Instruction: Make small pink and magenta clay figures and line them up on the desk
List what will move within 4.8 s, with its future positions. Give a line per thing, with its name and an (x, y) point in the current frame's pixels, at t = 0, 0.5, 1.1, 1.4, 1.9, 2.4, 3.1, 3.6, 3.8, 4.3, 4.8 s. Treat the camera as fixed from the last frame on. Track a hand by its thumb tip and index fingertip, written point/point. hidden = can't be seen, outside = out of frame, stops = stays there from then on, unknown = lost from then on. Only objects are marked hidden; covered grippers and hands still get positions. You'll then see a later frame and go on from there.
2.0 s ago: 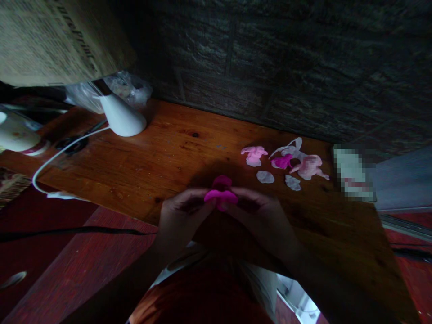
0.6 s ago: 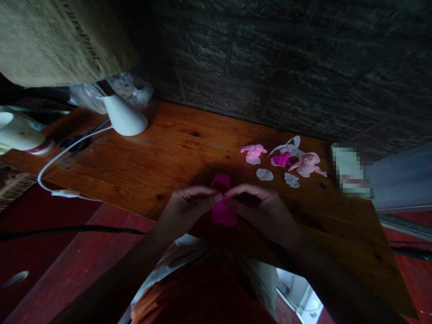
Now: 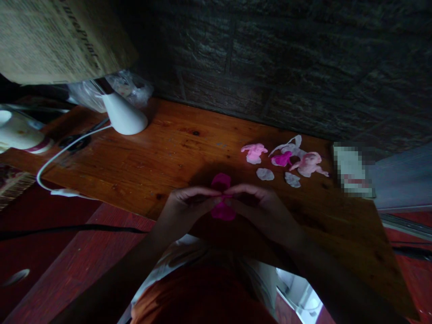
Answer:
magenta clay piece: (223, 206) (221, 203) (221, 198) (221, 192) (219, 192) (234, 189) (240, 178) (232, 178) (230, 176) (231, 176) (235, 171)
left hand: (221, 202)/(222, 197) (221, 199)/(220, 190) (220, 197)/(219, 188) (222, 196)/(217, 185) (222, 198)/(216, 186) (212, 199)/(212, 164) (226, 184)/(234, 176) (228, 185)/(233, 179) (228, 185)/(233, 176) (227, 181)/(231, 168) (229, 181)/(232, 168)
right hand: (223, 202)/(220, 197) (223, 202)/(221, 196) (223, 200)/(220, 189) (223, 201)/(222, 191) (222, 202)/(220, 189) (231, 196)/(229, 187) (241, 186)/(240, 174) (233, 180)/(228, 175) (231, 178)/(225, 173) (254, 173)/(248, 167) (263, 175)/(260, 174)

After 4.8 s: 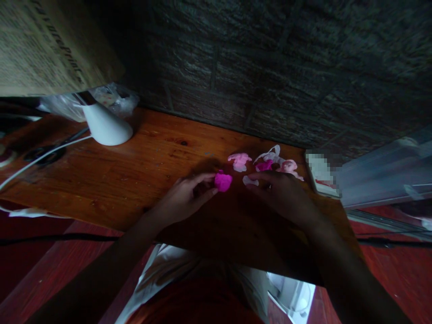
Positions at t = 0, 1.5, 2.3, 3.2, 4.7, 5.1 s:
magenta clay piece: (223, 181) (219, 190) (227, 192) (232, 189) (224, 189) (217, 192)
left hand: (217, 190)/(220, 177) (215, 201)/(218, 182) (219, 201)/(221, 188) (223, 196)/(230, 192) (217, 210)/(212, 177) (219, 202)/(219, 183)
right hand: (249, 183)/(245, 183) (221, 189)/(215, 180) (232, 199)/(230, 183) (234, 193)/(230, 188) (226, 189)/(223, 181) (218, 193)/(214, 191)

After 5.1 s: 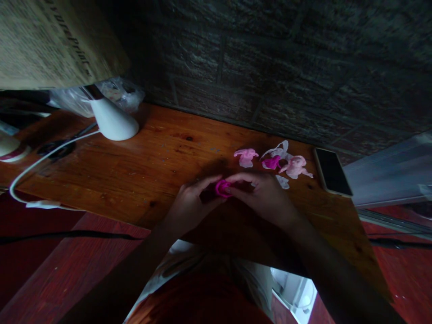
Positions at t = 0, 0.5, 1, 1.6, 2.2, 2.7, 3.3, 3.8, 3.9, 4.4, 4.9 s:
magenta clay piece: (223, 187) (225, 187) (224, 187) (221, 189) (232, 182) (233, 186) (227, 137) (270, 125) (256, 140) (245, 151) (245, 153)
left hand: (225, 197)/(225, 178) (224, 198)/(223, 176) (223, 198)/(222, 177) (223, 198)/(223, 179) (224, 196)/(226, 182) (229, 196)/(230, 179) (234, 145)/(228, 133) (282, 136)/(272, 129) (261, 148)/(256, 142) (243, 155)/(245, 151) (240, 155)/(248, 151)
right hand: (224, 188)/(220, 186) (236, 181)/(228, 178) (254, 185)/(253, 182) (224, 192)/(222, 190) (238, 180)/(238, 179) (237, 184)/(235, 181) (342, 158)/(342, 160) (261, 140)/(267, 125) (248, 150)/(251, 139) (241, 162)/(241, 149) (244, 165)/(245, 150)

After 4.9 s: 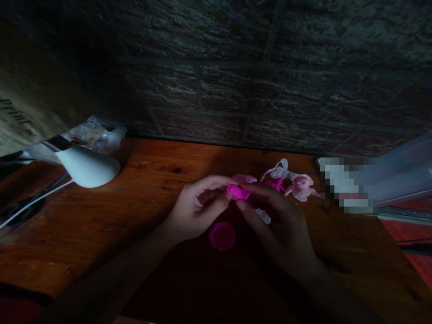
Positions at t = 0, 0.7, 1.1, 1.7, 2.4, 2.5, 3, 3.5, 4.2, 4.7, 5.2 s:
magenta clay piece: (238, 192) (237, 194) (239, 194) (236, 199) (241, 200) (240, 200) (234, 196) (245, 197) (240, 203) (238, 198) (238, 205)
left hand: (233, 196)/(241, 190) (243, 203)/(242, 195) (241, 202)/(237, 199) (240, 204)/(244, 187) (240, 210)/(246, 202) (242, 213)/(249, 199) (239, 201)/(236, 193) (240, 192)/(243, 185) (239, 199)/(245, 190) (240, 203)/(244, 203) (239, 198)/(243, 202)
right hand: (239, 207)/(238, 189) (244, 198)/(240, 188) (240, 205)/(239, 193) (243, 199)/(237, 193) (241, 202)/(236, 201) (241, 201)/(233, 201) (234, 210)/(236, 194) (238, 205)/(236, 191) (234, 213)/(232, 197) (234, 210)/(231, 199) (236, 204)/(230, 203)

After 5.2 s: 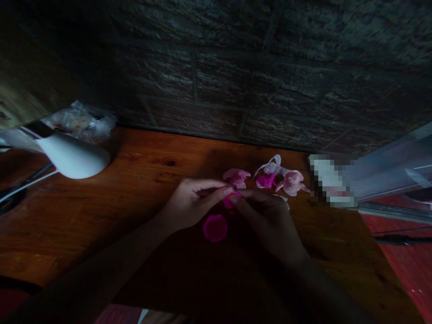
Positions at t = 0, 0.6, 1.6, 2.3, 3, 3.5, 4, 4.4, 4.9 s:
magenta clay piece: (232, 197) (231, 184) (232, 194) (234, 188) (234, 187) (232, 184) (231, 184) (225, 185) (234, 188)
left hand: (233, 191)/(237, 194) (240, 197)/(239, 191) (235, 194)/(236, 196) (237, 198)/(239, 192) (237, 199)/(238, 192) (237, 196)/(236, 189) (235, 189)/(231, 189) (236, 189)/(230, 185) (227, 174)/(232, 181)
right hand: (230, 196)/(224, 195) (237, 191)/(235, 181) (233, 198)/(230, 191) (236, 192)/(236, 185) (235, 192)/(233, 186) (232, 189)/(231, 184) (235, 191)/(234, 181) (233, 193)/(231, 183) (239, 189)/(239, 183)

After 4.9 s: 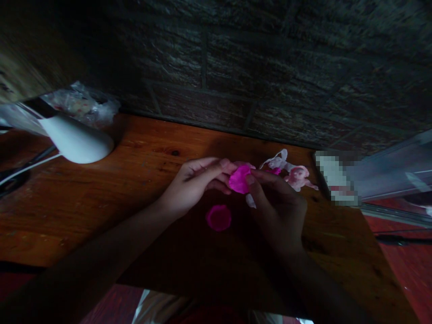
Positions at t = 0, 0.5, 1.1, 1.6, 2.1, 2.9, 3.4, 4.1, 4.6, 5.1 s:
magenta clay piece: (241, 179) (244, 181) (242, 180) (242, 181) (242, 180) (244, 187) (239, 190) (241, 192) (230, 170) (233, 172)
thin whitish petal-shaped piece: (251, 201) (251, 201) (251, 201) (251, 201) (251, 201) (251, 201) (251, 201) (251, 201) (251, 201) (255, 190)
left hand: (236, 164)/(239, 173) (242, 191)/(249, 170) (244, 195)/(249, 169) (244, 195)/(248, 169) (247, 196)/(249, 170) (245, 202)/(245, 183) (243, 204)/(247, 185) (249, 215)/(249, 191) (242, 183)/(236, 173) (242, 189)/(239, 170)
right hand: (246, 180)/(246, 175) (247, 182)/(248, 178) (246, 180)/(250, 177) (248, 181)/(251, 179) (246, 184)/(250, 177) (234, 204)/(247, 199) (238, 201)/(247, 194) (232, 205)/(245, 198) (268, 199)/(261, 192) (254, 196)/(255, 194)

